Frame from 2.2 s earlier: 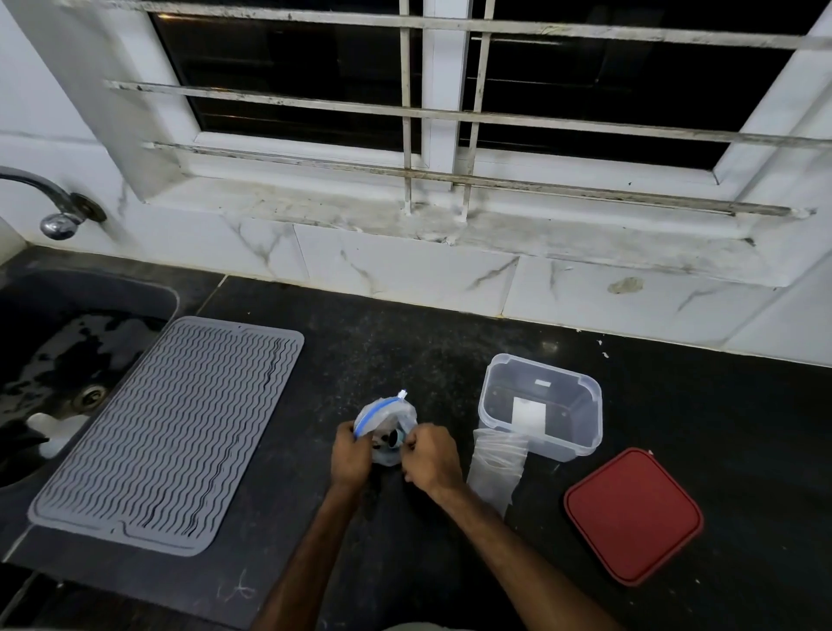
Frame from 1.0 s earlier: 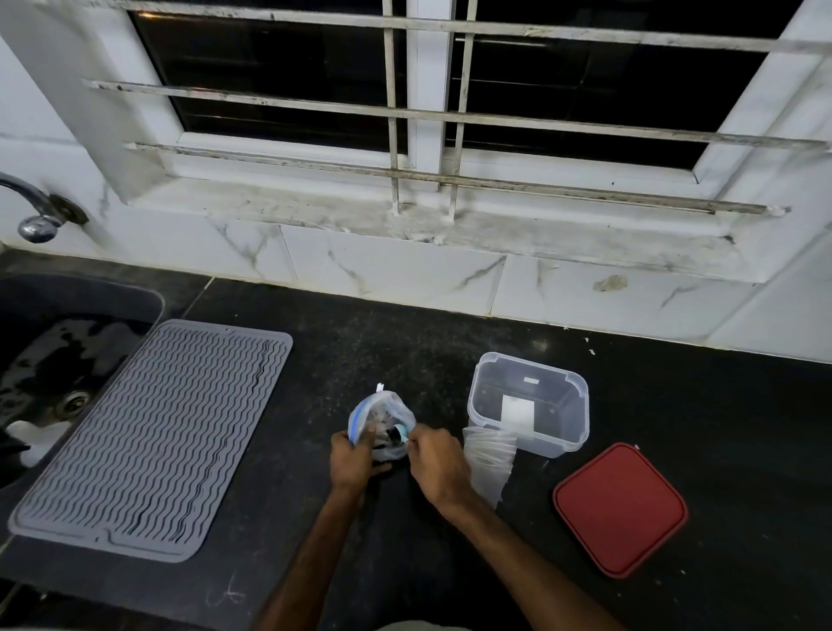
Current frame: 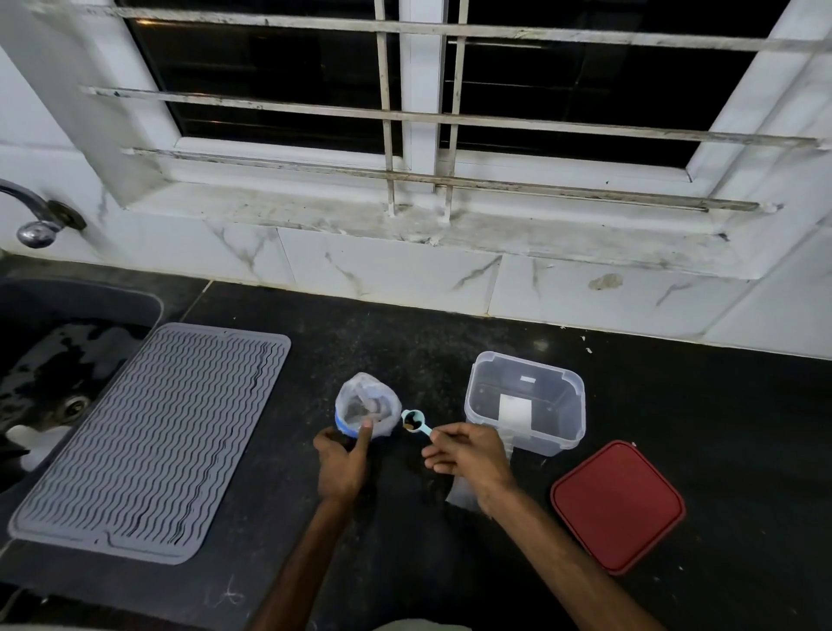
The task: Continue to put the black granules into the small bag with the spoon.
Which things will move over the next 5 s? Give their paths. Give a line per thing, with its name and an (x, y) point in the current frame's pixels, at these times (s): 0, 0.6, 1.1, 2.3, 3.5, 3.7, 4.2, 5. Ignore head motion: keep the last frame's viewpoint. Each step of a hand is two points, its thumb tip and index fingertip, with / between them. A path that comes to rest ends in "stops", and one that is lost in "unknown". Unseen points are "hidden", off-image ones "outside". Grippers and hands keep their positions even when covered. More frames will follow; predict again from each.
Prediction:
large zip bag with blue seal: (368, 406) (366, 425) (366, 425) (366, 425) (366, 425) (366, 425) (364, 430) (373, 410)
light blue plastic spoon: (424, 427) (518, 425) (509, 449) (505, 458) (517, 452) (524, 439) (411, 387) (394, 374)
small clear bag of granules: (465, 492) (500, 484) (510, 477) (514, 482) (517, 481) (519, 480) (476, 479) (476, 479)
left hand: (369, 422)/(340, 431) (486, 473)/(484, 433) (480, 467)/(480, 463) (484, 470)/(487, 461) (482, 471)/(484, 462) (482, 469)/(484, 444) (370, 442)/(327, 450) (375, 411)/(373, 417)
right hand: (432, 434)/(429, 436) (530, 441)/(526, 440) (522, 462)/(518, 461) (517, 474)/(518, 464) (528, 466)/(528, 462) (535, 456)/(532, 447) (413, 399)/(410, 420) (395, 408)/(405, 385)

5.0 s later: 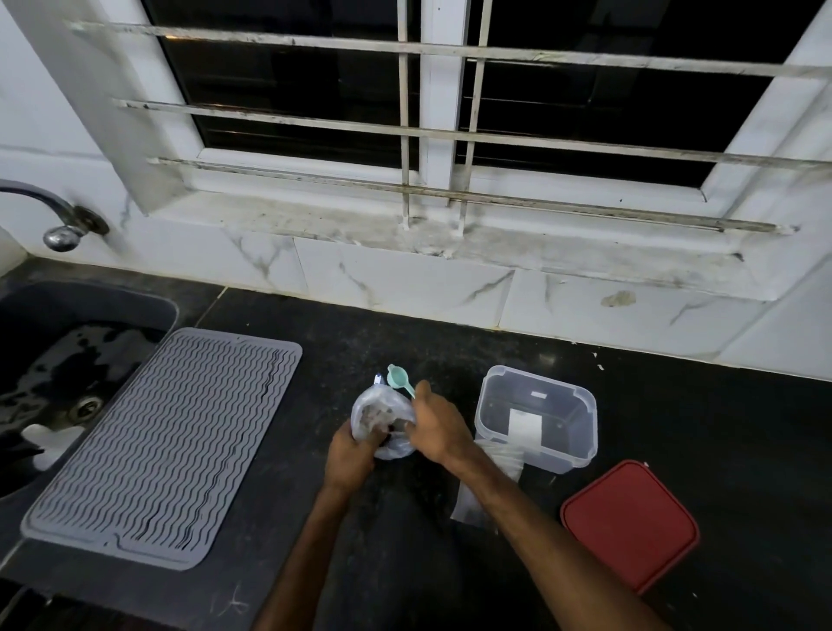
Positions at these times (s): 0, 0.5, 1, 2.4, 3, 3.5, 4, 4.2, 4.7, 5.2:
light blue plastic spoon: (406, 385) (416, 376) (415, 374) (423, 416) (402, 413) (401, 426) (400, 430) (401, 426) (406, 423) (399, 426)
left hand: (386, 421)/(383, 428) (366, 410)/(368, 403) (380, 404)/(366, 403) (380, 421)/(386, 409) (382, 424)/(385, 405) (376, 423)/(381, 396) (372, 415)/(364, 405) (373, 418)/(370, 399) (373, 416)/(386, 405) (359, 415)/(370, 411)
right hand: (405, 420)/(416, 397) (386, 421)/(412, 400) (395, 418)/(416, 400) (427, 412)/(435, 418) (407, 434)/(409, 417) (400, 433)/(405, 431) (396, 434)/(400, 440) (398, 429)/(401, 432) (403, 428)/(405, 439) (403, 427)/(393, 439)

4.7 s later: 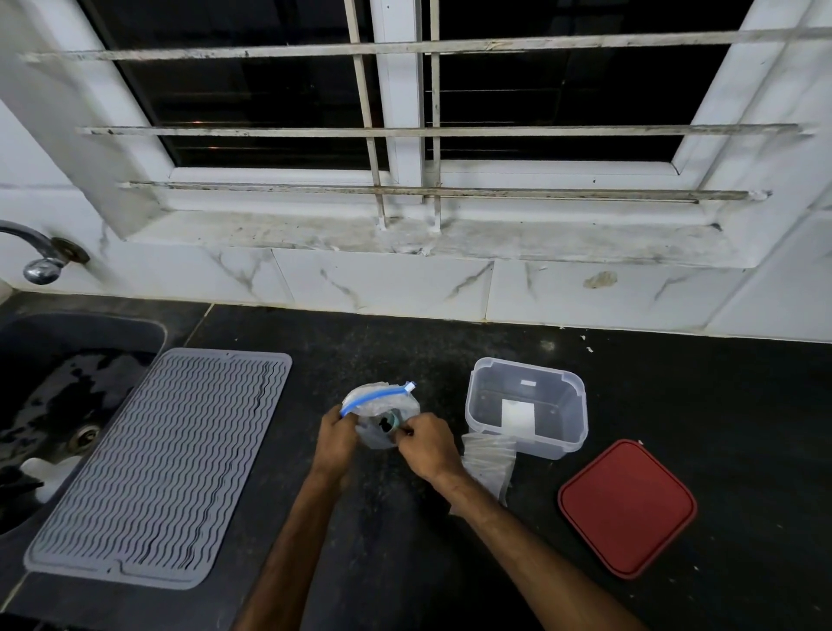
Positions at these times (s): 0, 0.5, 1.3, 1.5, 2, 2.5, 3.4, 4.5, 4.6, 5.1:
large zip bag with blue seal: (380, 412) (364, 412) (363, 415) (359, 414) (378, 415) (370, 417) (362, 416) stops
light blue plastic spoon: (397, 424) (389, 427) (388, 425) (387, 428) (410, 423) (487, 421) (495, 463) (502, 451) (503, 453) (510, 447)
small clear bag of granules: (484, 480) (484, 480) (484, 480) (484, 480) (484, 480) (484, 480) (508, 503) (496, 497) (498, 496) (502, 492)
left hand: (362, 421)/(374, 408) (349, 420)/(359, 416) (364, 404)/(358, 404) (355, 409)/(352, 409) (363, 410)/(375, 415) (383, 414)/(337, 401) (474, 483)/(477, 477) (475, 476)/(480, 470) (474, 476)/(480, 469) (471, 466)/(473, 460)
right hand: (393, 430)/(396, 440) (393, 428)/(384, 441) (390, 423)/(383, 440) (392, 426)/(385, 442) (421, 423)/(410, 438) (497, 422)/(487, 433) (499, 462)/(496, 467) (505, 460)/(499, 449) (504, 461)/(498, 450) (522, 452)/(514, 451)

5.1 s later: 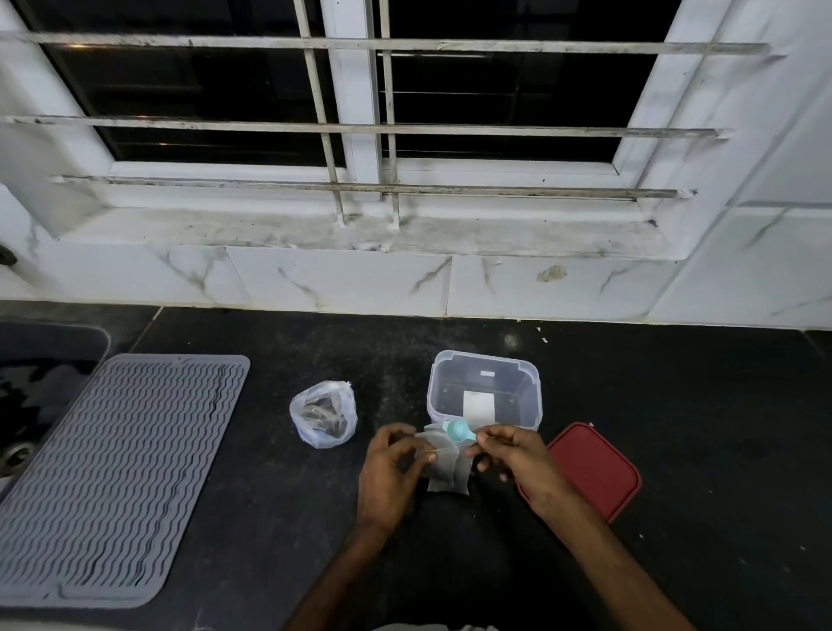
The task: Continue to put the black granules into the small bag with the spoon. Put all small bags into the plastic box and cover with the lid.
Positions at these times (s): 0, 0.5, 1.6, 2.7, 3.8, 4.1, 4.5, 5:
light blue plastic spoon: (469, 435) (564, 434) (583, 458) stops
small clear bag of granules: (442, 459) (451, 453) (465, 424) (469, 420) (457, 389) (470, 382) stops
small clear bag of granules: hidden hidden (453, 469) (453, 469) (450, 462) (444, 457) (459, 423) (480, 367)
left hand: (432, 456)/(434, 449) (441, 441)/(426, 420) (442, 418)/(422, 397) (442, 412)/(417, 397) (447, 456)/(436, 432) (439, 447)/(439, 437) (446, 407)/(440, 400) (452, 391)/(456, 384)
right hand: (481, 438)/(473, 438) (572, 439)/(569, 439) (471, 416)/(482, 425) (471, 406)/(475, 409) (457, 381)/(475, 385) (464, 358)/(473, 364) (457, 432)/(464, 421) (496, 364)/(492, 366)

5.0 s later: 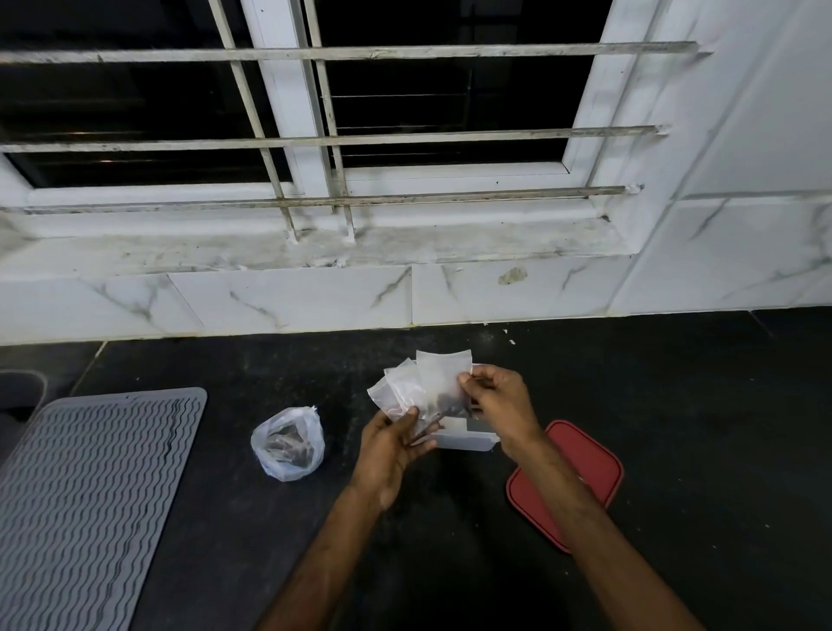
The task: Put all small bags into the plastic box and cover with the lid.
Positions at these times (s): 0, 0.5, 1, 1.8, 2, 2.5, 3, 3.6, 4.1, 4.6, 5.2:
large zip bag with blue seal: (287, 444) (287, 444) (287, 444) (287, 444) (287, 444) (287, 444) (287, 444) (285, 448) (319, 423) (335, 400) (340, 390)
small clear bag of granules: (445, 381) (455, 399) (466, 420) hidden hidden hidden hidden hidden hidden hidden hidden
small clear bag of granules: (411, 389) (373, 390) (380, 401) (450, 406) (444, 411) (452, 423) (452, 423) (452, 423) (452, 423) hidden hidden
small clear bag of granules: (391, 397) (363, 390) (371, 398) (376, 390) (391, 393) (481, 389) (473, 411) (484, 414) stops
left hand: (417, 410)/(422, 402) (384, 406)/(385, 400) (391, 413)/(390, 408) (382, 398)/(388, 393) (393, 400)/(405, 397) (455, 380)/(444, 379) (427, 407)/(414, 414) (274, 457)/(275, 478) (286, 440)/(287, 443) (317, 414)/(309, 420) (333, 412)/(316, 415)
right hand: (461, 378)/(457, 380) (476, 387)/(476, 394) (485, 406)/(486, 397) (462, 409)/(471, 415) (450, 420)/(466, 414) (491, 394)/(497, 405) (491, 405)/(492, 394) (309, 416)/(325, 413) (337, 415)/(344, 416) (353, 393)/(354, 392) (369, 385)/(372, 385)

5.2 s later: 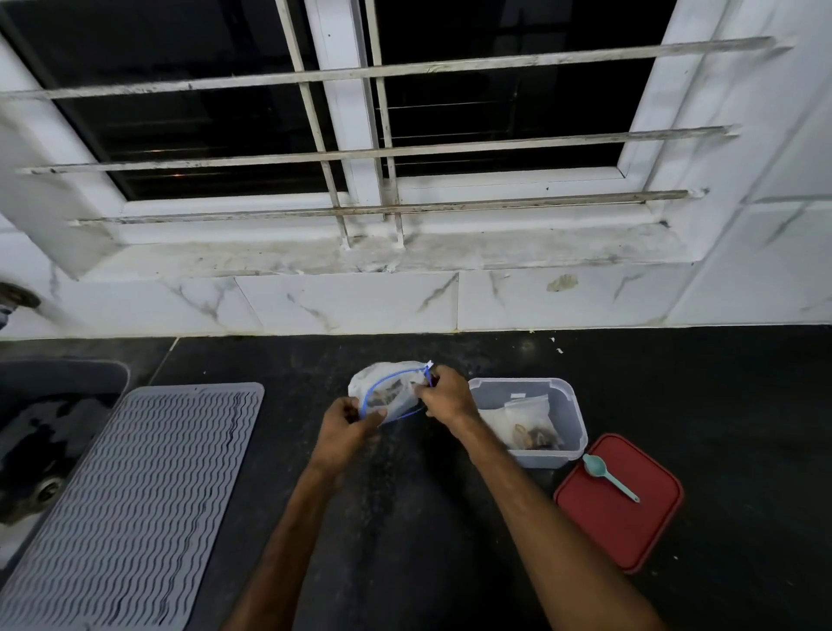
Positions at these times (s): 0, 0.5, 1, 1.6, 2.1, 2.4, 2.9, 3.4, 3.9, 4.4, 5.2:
large zip bag with blue seal: (389, 392) (389, 413) (417, 380) (380, 364) (363, 373) (369, 382) (349, 397) (343, 400) (358, 398) (340, 385) (395, 410)
left hand: (382, 412)/(366, 414) (356, 423)/(363, 422) (324, 389)/(326, 402) (347, 383)/(351, 393) (306, 403)/(312, 406) (334, 428)/(330, 383) (301, 362)/(309, 369) (286, 371)/(291, 360) (296, 361)/(299, 371) (268, 373)/(270, 380) (361, 371)/(358, 354)
right hand: (417, 387)/(420, 388) (413, 394)/(413, 369) (418, 362)/(432, 365) (401, 372)/(404, 383) (436, 354)/(438, 373) (431, 359)/(430, 364) (414, 379)/(417, 379) (379, 375)/(378, 363) (412, 346)/(409, 346) (400, 372)/(407, 382) (422, 354)/(424, 332)

